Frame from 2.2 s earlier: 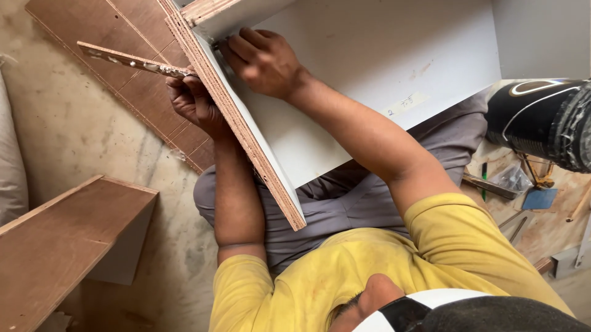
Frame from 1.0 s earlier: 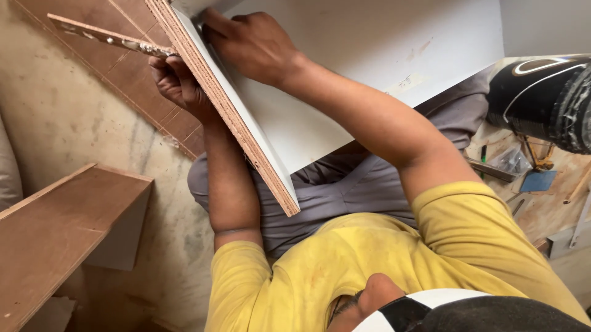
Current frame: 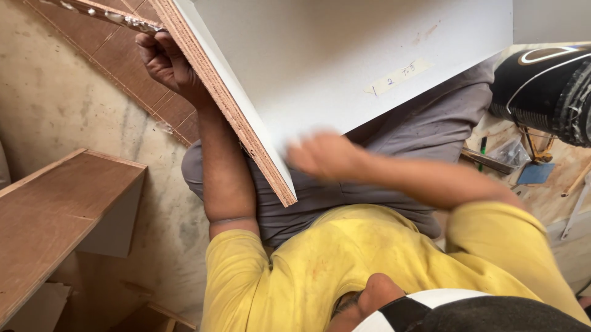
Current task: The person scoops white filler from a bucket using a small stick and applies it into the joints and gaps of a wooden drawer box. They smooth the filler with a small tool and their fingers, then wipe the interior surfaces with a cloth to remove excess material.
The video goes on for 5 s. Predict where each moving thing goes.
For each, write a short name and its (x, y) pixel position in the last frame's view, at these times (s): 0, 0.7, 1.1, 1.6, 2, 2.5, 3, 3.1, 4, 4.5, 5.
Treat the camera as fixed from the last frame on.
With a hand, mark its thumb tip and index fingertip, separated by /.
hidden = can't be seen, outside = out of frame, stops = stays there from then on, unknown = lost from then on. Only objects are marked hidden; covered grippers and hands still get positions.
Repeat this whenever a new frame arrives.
wooden strip with white filler: (100, 12) (98, 16) (84, 6) (88, 12) (94, 17) (91, 16) (97, 15) (99, 16) (96, 22) (90, 20) (101, 43)
right hand: (301, 159)/(289, 150) (282, 118)/(271, 121) (316, 167)/(297, 166) outside unknown

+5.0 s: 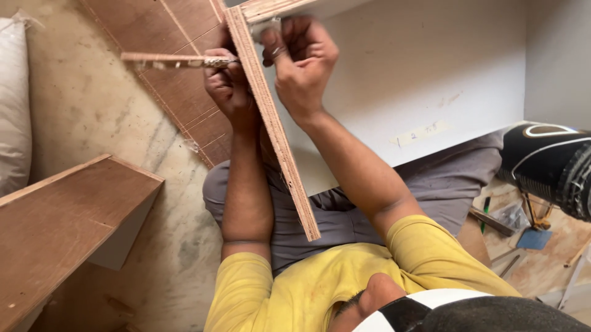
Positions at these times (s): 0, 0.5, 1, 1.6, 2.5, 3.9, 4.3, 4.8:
wooden strip with white filler: (177, 61) (181, 60) (185, 56) (172, 43) (163, 26) (192, 13) (197, 17) (200, 19)
small flat scraper: (269, 28) (269, 38) (270, 35) (258, 16) outside outside outside outside
left hand: (233, 62)/(238, 59) (233, 63)/(235, 42) (235, 58)/(238, 43) (226, 51)/(222, 13) (235, 32)/outside (248, 19)/outside (251, 21)/outside (250, 29)/outside
right hand: (268, 34)/(277, 40) (271, 39)/(279, 44) (271, 33)/(280, 40) (266, 16)/(276, 26) outside outside outside outside

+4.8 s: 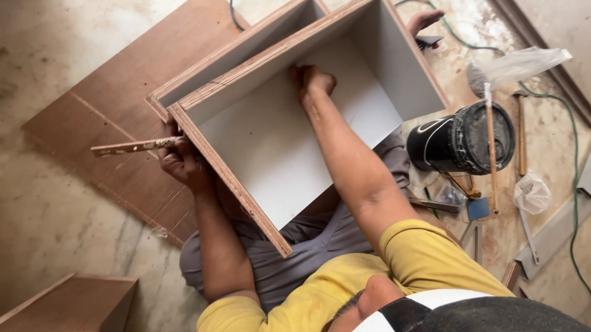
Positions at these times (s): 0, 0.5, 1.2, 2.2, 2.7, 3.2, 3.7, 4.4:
wooden strip with white filler: (137, 146) (138, 136) (136, 135) (118, 163) (176, 157) (195, 157) (135, 158) (193, 223)
small flat scraper: (295, 65) (302, 62) (339, 38) (354, 79) (234, 198) (230, 186) (340, 83) outside
left hand: (178, 139)/(165, 119) (181, 130)/(175, 113) (180, 126)/(174, 109) (163, 154)/(161, 157) (226, 200)/(206, 187) (239, 200)/(220, 183) (184, 166)/(167, 173) (221, 184)/(209, 179)
right hand: (299, 68)/(299, 69) (310, 64)/(313, 67) (338, 66)/(335, 66) (360, 80)/(362, 75) (247, 194)/(249, 195) (244, 189)/(241, 192) (350, 76)/(346, 79) outside

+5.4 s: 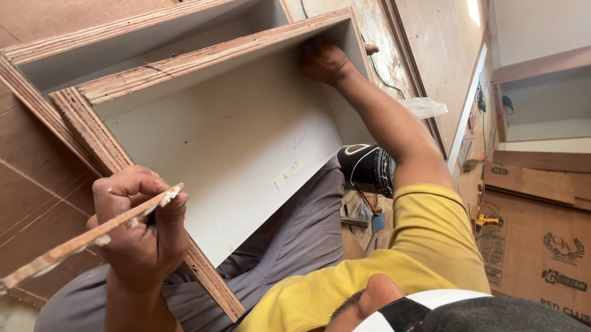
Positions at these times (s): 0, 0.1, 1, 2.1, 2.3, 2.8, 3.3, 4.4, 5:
wooden strip with white filler: (92, 237) (87, 234) (212, 166) (246, 177) (237, 182) (237, 167) (227, 154) (230, 138) (235, 156)
small flat scraper: hidden hidden (278, 209) (262, 97) (286, 91) (370, 98) (371, 68) (345, 38) (339, 69)
left hand: (179, 188)/(150, 185) (175, 191)/(146, 187) (236, 229)/(218, 234) (225, 235)/(225, 247) (223, 242)/(228, 255) (220, 229)/(223, 256) (213, 214)/(218, 243) (220, 200)/(223, 227) (218, 217)/(221, 238)
right hand: (308, 59)/(310, 55) (307, 55)/(308, 52) (283, 212)/(294, 214) (280, 106)/(280, 108) (302, 91)/(303, 93) (368, 103)/(366, 102) (372, 77)/(365, 70) (340, 42)/(339, 41) (341, 67)/(342, 62)

